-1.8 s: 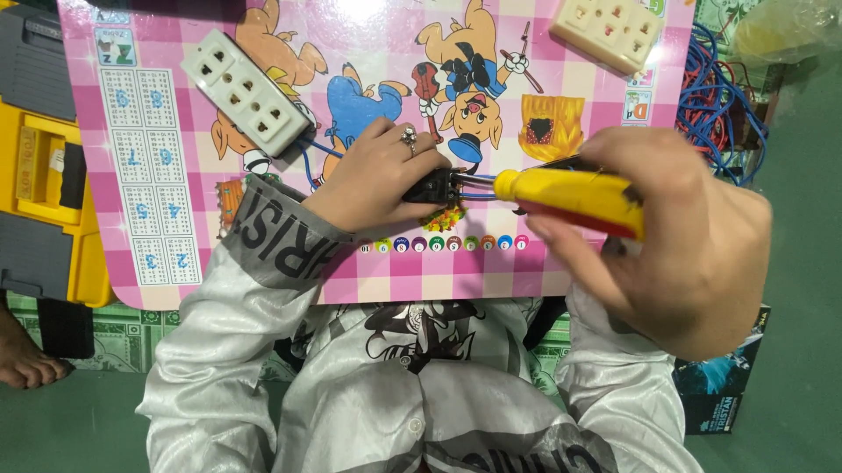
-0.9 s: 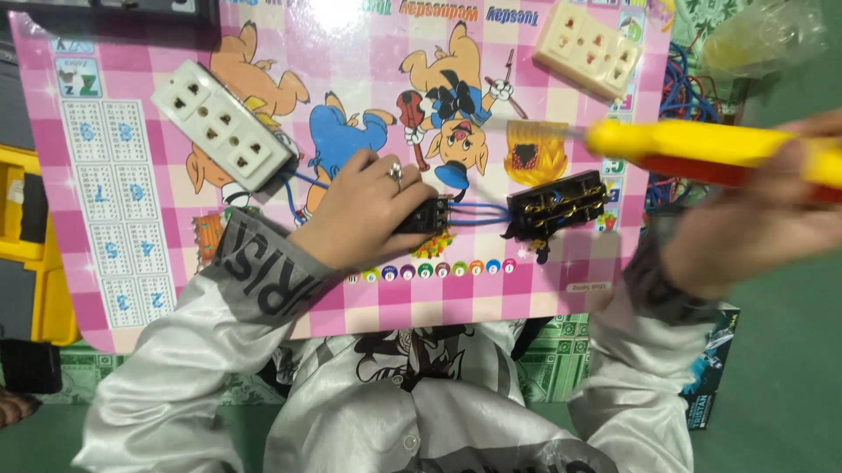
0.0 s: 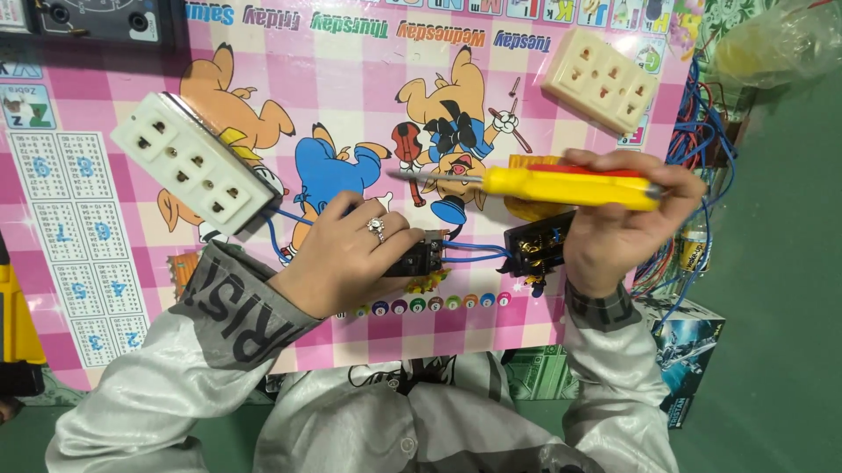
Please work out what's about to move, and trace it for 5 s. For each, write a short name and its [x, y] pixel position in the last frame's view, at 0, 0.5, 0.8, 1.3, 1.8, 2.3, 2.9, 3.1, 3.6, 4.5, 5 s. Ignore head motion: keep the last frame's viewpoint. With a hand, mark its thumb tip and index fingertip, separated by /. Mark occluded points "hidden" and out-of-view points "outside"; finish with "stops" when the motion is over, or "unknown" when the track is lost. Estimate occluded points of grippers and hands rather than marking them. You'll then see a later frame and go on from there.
yellow and red screwdriver: [539, 184] [458, 170] [458, 184] [458, 184] [458, 184] [560, 214] [550, 342] [560, 335] [536, 334] [481, 348] [518, 319]
left hand: [424, 269]/[415, 232] [419, 266]/[414, 237] [418, 265]/[415, 235] [416, 264]/[415, 233] [415, 269]/[412, 227] [421, 272]/[392, 231] stops
right hand: [615, 210]/[653, 172] [489, 194]/[494, 168] [450, 247]/[467, 229] [476, 225]/[492, 224] [495, 213]/[517, 167] [640, 249]/[661, 212] [669, 410]/[638, 346] [662, 417]/[637, 342] outside/[607, 378] outside/[536, 462] [572, 407]/[581, 404]

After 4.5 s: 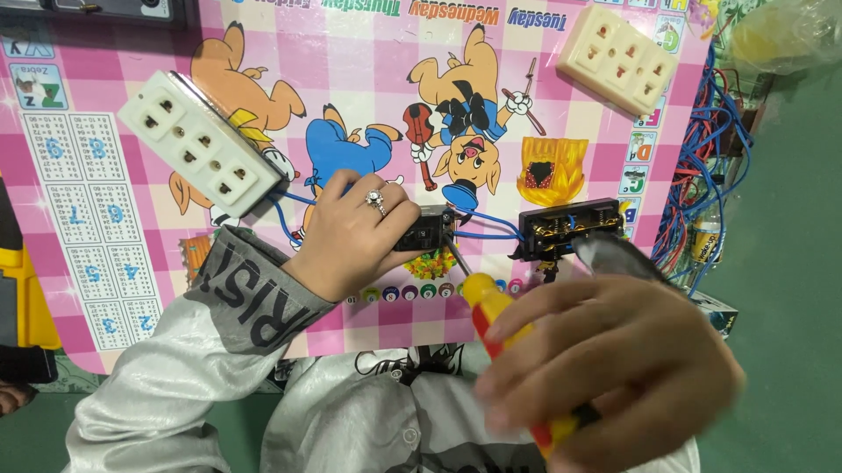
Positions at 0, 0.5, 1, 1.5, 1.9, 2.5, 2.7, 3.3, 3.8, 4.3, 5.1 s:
yellow and red screwdriver: [503, 328] [540, 300] [527, 300] [541, 319] [542, 338] [547, 334] [527, 336] [542, 321] [521, 340] [517, 327] [553, 306]
right hand: [568, 465]/[561, 443] [595, 389]/[605, 387] [512, 403]/[561, 391] [530, 396]/[583, 359] [552, 374]/[567, 425] [565, 348]/[572, 408] [525, 417]/[548, 408] [543, 381]/[595, 398] [517, 426]/[580, 382] [524, 393]/[568, 398] [557, 351]/[620, 360]

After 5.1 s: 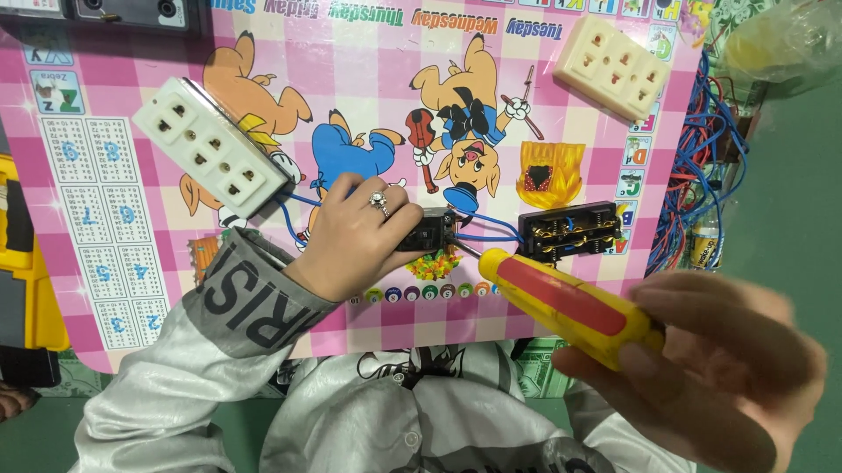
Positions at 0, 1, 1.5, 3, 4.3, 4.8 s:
yellow and red screwdriver: [550, 296] [561, 306] hidden [479, 122] stops
black socket base with blue wires: [568, 231] [568, 231] [568, 231] [587, 224] [632, 163] [608, 106]
cream socket cover: [612, 68] [612, 68] [612, 68] [612, 68] [612, 68] [629, 37]
right hand: [554, 342]/[614, 347] [666, 411]/[636, 376] unknown

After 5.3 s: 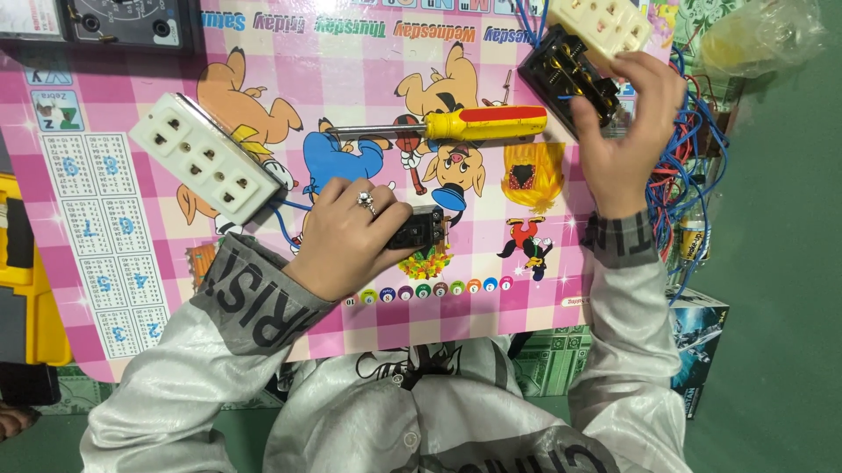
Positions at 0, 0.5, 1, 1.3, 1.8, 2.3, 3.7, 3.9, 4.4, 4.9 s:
yellow and red screwdriver: [463, 125] [463, 125] [463, 125] [463, 125] [463, 131] [710, 229] [479, 247] [474, 256] [482, 248] [483, 254]
small black switch block: [416, 227] [416, 236] [449, 224] [446, 222] [446, 222] [448, 221] [446, 205] stops
white power strip with blue wires: [205, 158] [205, 158] [258, 213] [256, 220] [251, 213] stops
left hand: [424, 242]/[398, 213] [388, 275]/[360, 177] [294, 235]/[266, 187] [304, 254]/[262, 199] [370, 271]/[342, 248] [433, 252]/[413, 190] [421, 226]/[413, 195] stops
right hand: [576, 108]/[602, 73] [423, 257]/[437, 205] [457, 234]/[474, 199] [511, 184]/[512, 144] [510, 153]/[534, 121] outside/[798, 201] [456, 283]/[489, 250] [480, 309]/[488, 265] [497, 312]/[508, 297] [491, 308]/[579, 328]

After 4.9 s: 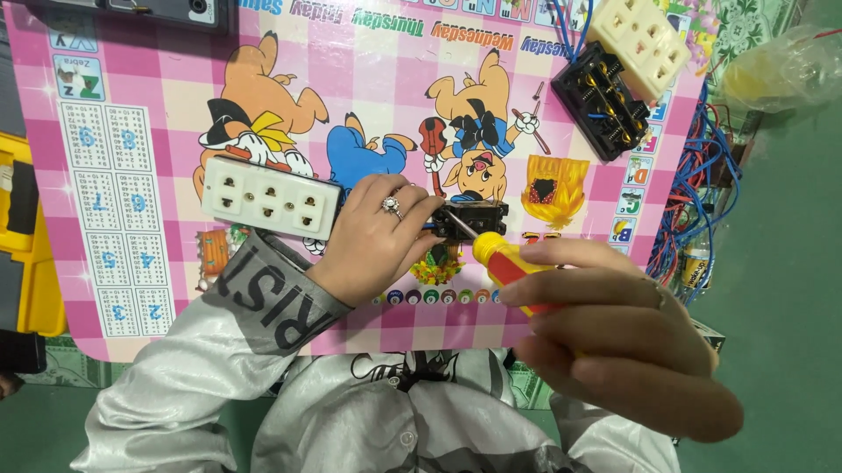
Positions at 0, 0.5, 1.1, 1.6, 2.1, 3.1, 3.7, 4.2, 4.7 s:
yellow and red screwdriver: [521, 276] [537, 286] [536, 285] [528, 281] [525, 285] [544, 288] [573, 315] [549, 293] [537, 290]
left hand: [439, 232]/[436, 201] [439, 234]/[435, 202] [438, 234]/[435, 202] [438, 235]/[434, 203] [386, 194]/[390, 207] [394, 173]/[381, 192] [418, 202]/[409, 210] [437, 224]/[425, 205] [436, 213]/[467, 194]
right hand: [527, 333]/[626, 367] [543, 343]/[581, 326] [560, 338]/[595, 346] [518, 359]/[571, 363] [512, 331]/[565, 351] [522, 320]/[602, 292] [582, 347]/[648, 352] [537, 317]/[604, 318] [517, 315]/[581, 312]

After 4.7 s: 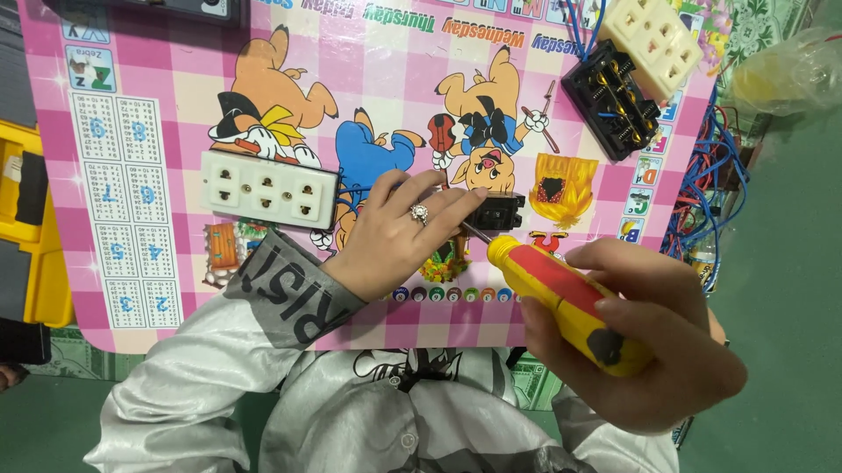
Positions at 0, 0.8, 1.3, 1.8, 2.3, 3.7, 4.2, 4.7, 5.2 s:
yellow and red screwdriver: [550, 286] [550, 280] [541, 301] [558, 283] [553, 293] [560, 290] [672, 345] [607, 250] [540, 152]
left hand: [446, 210]/[478, 191] [458, 212]/[475, 188] [457, 217]/[469, 191] [458, 215]/[467, 195] [459, 216]/[466, 197] [414, 195]/[418, 213] [442, 224]/[416, 192] [337, 172]/[306, 173] [330, 236]/[323, 168]
right hand: [528, 312]/[596, 309] [531, 314]/[579, 265] [528, 331]/[558, 379] [554, 331]/[617, 287] [556, 377]/[594, 304] [575, 322]/[608, 329] [772, 382]/[783, 376] unknown

